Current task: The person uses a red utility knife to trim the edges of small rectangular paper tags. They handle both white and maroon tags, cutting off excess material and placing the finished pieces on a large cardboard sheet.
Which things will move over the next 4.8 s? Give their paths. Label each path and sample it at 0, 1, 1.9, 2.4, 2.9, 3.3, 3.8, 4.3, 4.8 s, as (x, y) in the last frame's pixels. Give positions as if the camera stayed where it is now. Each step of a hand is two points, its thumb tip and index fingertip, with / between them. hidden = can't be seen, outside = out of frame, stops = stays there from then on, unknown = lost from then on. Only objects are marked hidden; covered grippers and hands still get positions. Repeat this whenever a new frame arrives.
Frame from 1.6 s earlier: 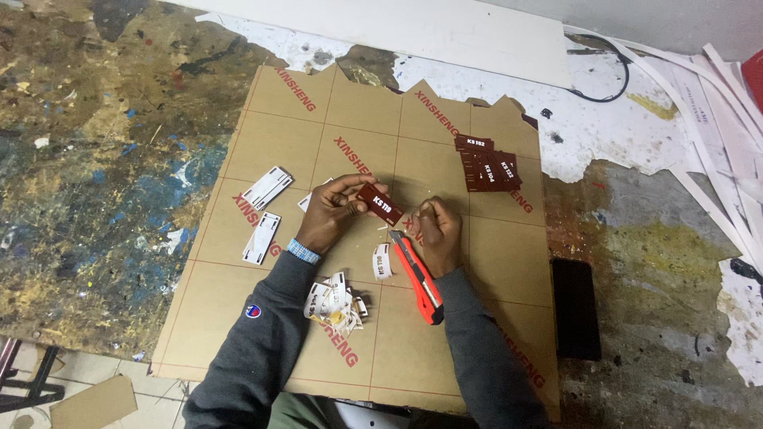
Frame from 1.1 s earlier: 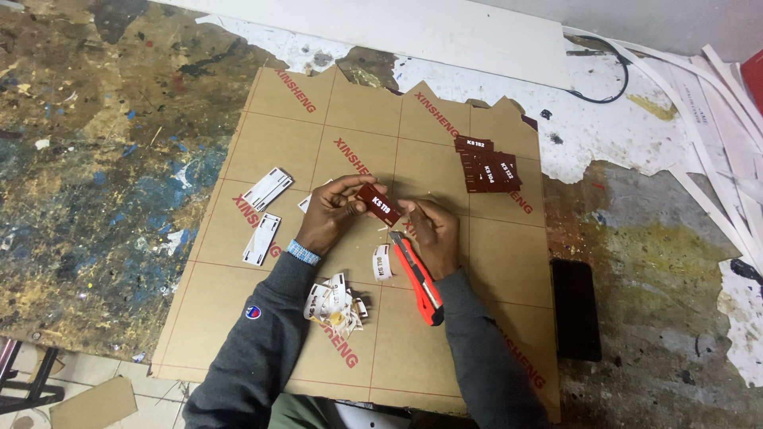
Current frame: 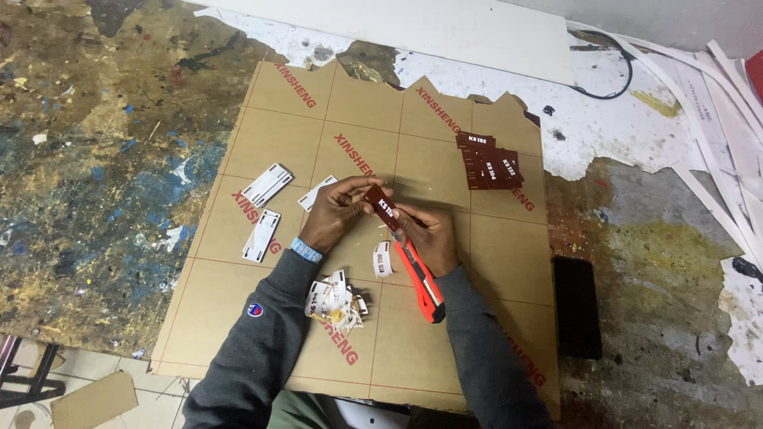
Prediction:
red utility knife: (418, 276) (418, 276) (418, 276) (418, 276) (415, 247) (425, 250) (428, 248) (426, 254) (426, 255)
maroon tag marked KS 119: (384, 207) (384, 206) (384, 207) (367, 181) (370, 181) (380, 189) (378, 190) (388, 204) (389, 206)
left hand: (378, 205)/(382, 179) (376, 204)/(379, 180) (378, 207)/(381, 182) (358, 185)/(354, 160) (365, 185)/(350, 170) (378, 192)/(367, 174) (376, 192)/(367, 172) (386, 204)/(379, 191) (392, 207)/(388, 192)
right hand: (393, 216)/(391, 204) (396, 212)/(389, 202) (394, 212)/(386, 202) (398, 220)/(410, 235) (415, 203)/(418, 211) (415, 209)/(408, 208) (419, 202)/(406, 204) (407, 208)/(397, 207) (403, 213)/(395, 212)

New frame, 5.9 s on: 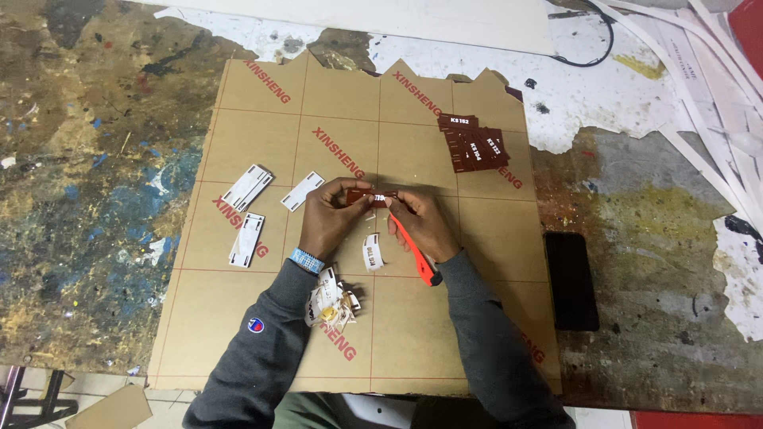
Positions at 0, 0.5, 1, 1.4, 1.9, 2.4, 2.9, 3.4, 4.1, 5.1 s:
left hand: (374, 198)/(369, 184) (374, 198)/(369, 182) (376, 199)/(372, 183) (377, 197)/(372, 183) (374, 199)/(369, 184) (374, 197)/(370, 183) (375, 197)/(370, 183) (373, 197)/(369, 183) (362, 187)/(360, 175) (388, 210)/(385, 183)
right hand: (388, 203)/(379, 205) (388, 199)/(381, 206) (387, 200)/(382, 209) (386, 200)/(381, 210) (383, 205)/(380, 209) (385, 203)/(382, 211) (384, 203)/(382, 211) (387, 200)/(380, 206) (404, 189)/(408, 176) (396, 200)/(396, 197)

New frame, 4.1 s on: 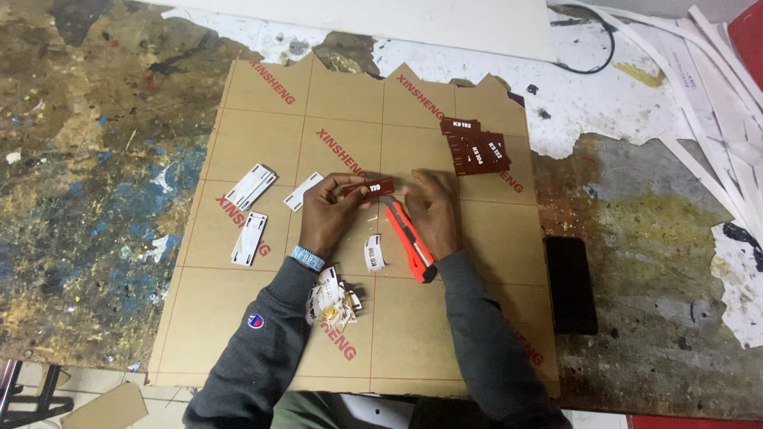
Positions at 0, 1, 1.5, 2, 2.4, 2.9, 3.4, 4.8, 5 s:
maroon tag marked KS 119: (368, 188) (378, 200) (378, 196) (379, 199) (379, 201) (380, 201) (377, 194) (366, 184) (372, 189)
left hand: (366, 188)/(363, 177) (391, 211)/(388, 184) (382, 200)/(382, 183) (387, 204)/(387, 182) (387, 208)/(387, 185) (387, 208)/(389, 186) (377, 197)/(377, 177) (368, 191)/(364, 170) (373, 195)/(371, 174)
right hand: (407, 191)/(412, 178) (399, 202)/(399, 198) (398, 203)/(398, 202) (398, 199)/(399, 195) (397, 202)/(398, 198) (399, 203)/(396, 200) (405, 200)/(408, 199) (393, 197)/(383, 204) (389, 195)/(378, 206)

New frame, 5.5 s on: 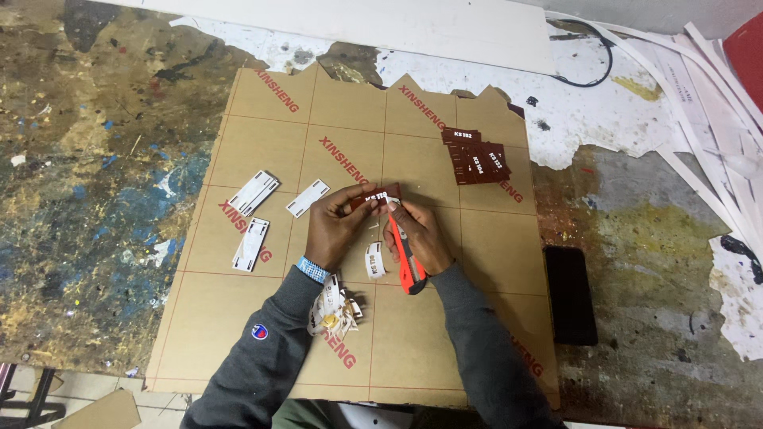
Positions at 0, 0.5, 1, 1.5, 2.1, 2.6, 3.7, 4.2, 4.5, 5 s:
red utility knife: (404, 248) (405, 248) (406, 248) (406, 247) (406, 249) (404, 250) (404, 247) (406, 247) (405, 247) (419, 244)
right hand: (389, 203)/(377, 213) (389, 203)/(377, 213) (389, 205)/(378, 219) (392, 204)/(379, 218) (389, 205)/(380, 223) (390, 206)/(378, 220) (387, 202)/(390, 234) (390, 203)/(392, 233) (388, 203)/(390, 233) (405, 199)/(394, 210)

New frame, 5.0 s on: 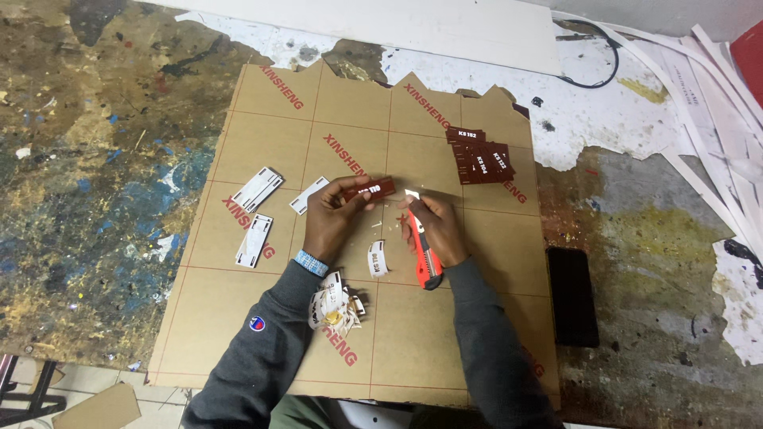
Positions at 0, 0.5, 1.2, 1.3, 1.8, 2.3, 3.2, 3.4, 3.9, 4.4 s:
red utility knife: (422, 243) (409, 254) stops
maroon tag marked KS 119: (370, 189) (368, 200) (377, 205) (377, 206) (375, 209) (385, 199) (488, 165) (478, 169) stops
left hand: (372, 196)/(368, 175) (366, 188)/(362, 186) (370, 188)/(368, 180) (381, 203)/(371, 191) (365, 182)/(360, 192) (371, 197)/(377, 189) (361, 194)/(370, 187) (361, 194)/(368, 187) (273, 191)/(256, 171) (282, 180)/(271, 160)
right hand: (408, 198)/(397, 209) (400, 200)/(405, 220) (385, 217)/(390, 190) (381, 218)/(387, 189) (379, 218)/(384, 192) (393, 212)/(397, 186) (494, 181)/(499, 185) (499, 180)/(497, 181) (486, 175)/(476, 188) (471, 177)/(463, 190)

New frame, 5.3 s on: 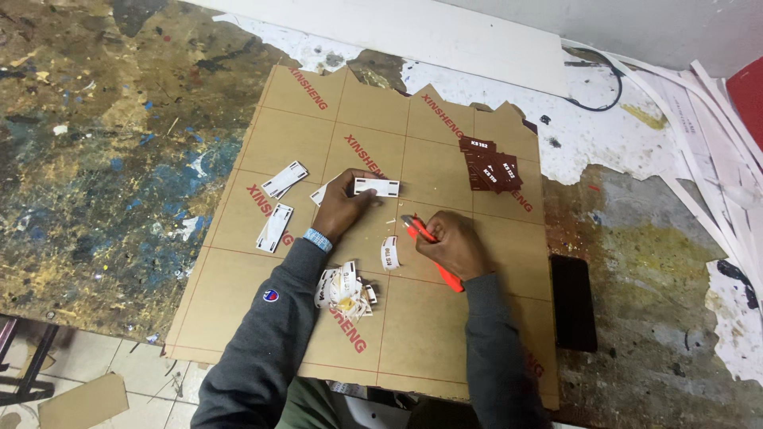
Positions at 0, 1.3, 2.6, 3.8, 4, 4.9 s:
white rectangular tag: (377, 187) (391, 205) (392, 201) stops
left hand: (375, 190)/(376, 175) (397, 211)/(402, 197) (402, 207)/(406, 185) stops
right hand: (420, 242)/(430, 236) (413, 208)/(406, 219) (417, 215)/(402, 214) stops

